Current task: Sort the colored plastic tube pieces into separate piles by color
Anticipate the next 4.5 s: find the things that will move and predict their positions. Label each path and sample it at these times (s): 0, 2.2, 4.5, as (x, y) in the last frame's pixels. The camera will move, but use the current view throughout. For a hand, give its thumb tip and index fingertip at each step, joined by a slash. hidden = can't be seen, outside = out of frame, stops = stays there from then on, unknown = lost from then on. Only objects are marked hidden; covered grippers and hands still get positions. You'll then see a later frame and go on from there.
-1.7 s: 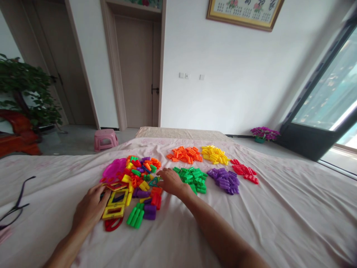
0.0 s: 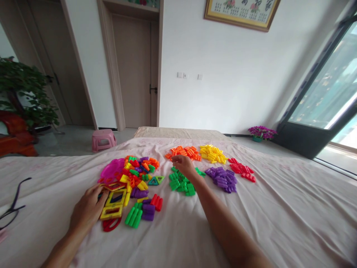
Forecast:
right hand: (174, 165)/(171, 160) (190, 169)/(185, 166) (181, 178)/(178, 175)

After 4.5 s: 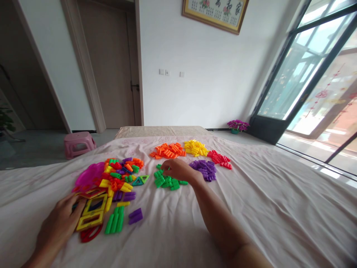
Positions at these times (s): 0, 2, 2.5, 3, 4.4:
right hand: (166, 173)/(162, 171) (207, 151)/(206, 148) (148, 182)/(144, 182) (132, 200)/(132, 196) (188, 153)/(185, 153)

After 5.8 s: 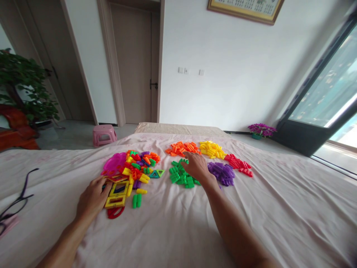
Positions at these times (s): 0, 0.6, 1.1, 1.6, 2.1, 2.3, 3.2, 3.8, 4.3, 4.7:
green tube block: (137, 201) (137, 201) (139, 208) (176, 162) hidden hidden hidden hidden hidden hidden
yellow tube block: (144, 179) (144, 179) (144, 179) (144, 179) (144, 179) (144, 179) (188, 147) (227, 163) stops
right hand: (183, 163)/(183, 154) (141, 207)/(132, 197) (142, 210)/(137, 206) (177, 165)/(173, 156) (152, 187)/(145, 178) (145, 193)/(140, 184) (188, 153)/(185, 150) (174, 165)/(168, 163) (137, 212)/(130, 210) (148, 201)/(140, 199)

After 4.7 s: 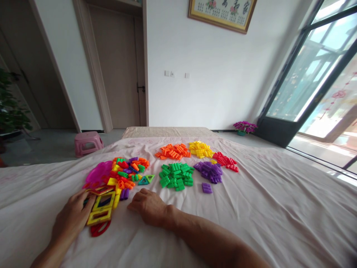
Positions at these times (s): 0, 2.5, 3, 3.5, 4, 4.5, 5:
small purple tube block: (124, 194) (124, 194) (124, 194) (124, 194) (128, 200) (161, 164) hidden
teal and green triangle tiles: (146, 180) (146, 180) (140, 183) (145, 184) (150, 185) (145, 190) (145, 190)
right hand: (137, 210)/(129, 209) (177, 161)/(172, 159) (142, 185)/(141, 179) (135, 198)/(128, 194) (127, 208)/(126, 201) (160, 169)/(158, 161) (206, 154)/(209, 148)

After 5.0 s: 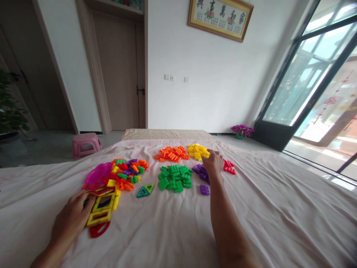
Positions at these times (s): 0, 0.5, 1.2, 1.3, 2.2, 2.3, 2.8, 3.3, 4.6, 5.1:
orange tube block: (128, 186) (128, 186) (132, 192) (132, 192) (161, 159) (165, 162) hidden hidden hidden hidden
right hand: (204, 156)/(207, 150) (152, 178)/(146, 175) (137, 194)/(135, 195) (137, 193)/(135, 194) (163, 165)/(160, 158) (158, 171)/(152, 165) (138, 190)/(128, 183) (144, 179)/(139, 179) (142, 183)/(133, 174) (140, 175)/(136, 168)

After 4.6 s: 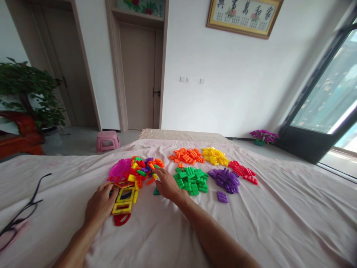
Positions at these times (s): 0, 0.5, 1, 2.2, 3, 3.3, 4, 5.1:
orange tube piece: (158, 163) (158, 164) (166, 161) hidden hidden hidden hidden hidden
green tube piece: (142, 173) (142, 173) (142, 173) hidden (162, 167) (180, 160) hidden hidden
orange tube block: (139, 182) (139, 182) (139, 182) (139, 182) (139, 182) (139, 182) (140, 190) (179, 155)
right hand: (159, 182)/(151, 172) (157, 174)/(153, 166) (165, 167)/(164, 163) (145, 184)/(138, 176) (159, 171)/(156, 169) (184, 160)/(181, 158) (143, 193)/(141, 186) (176, 160)/(177, 153)

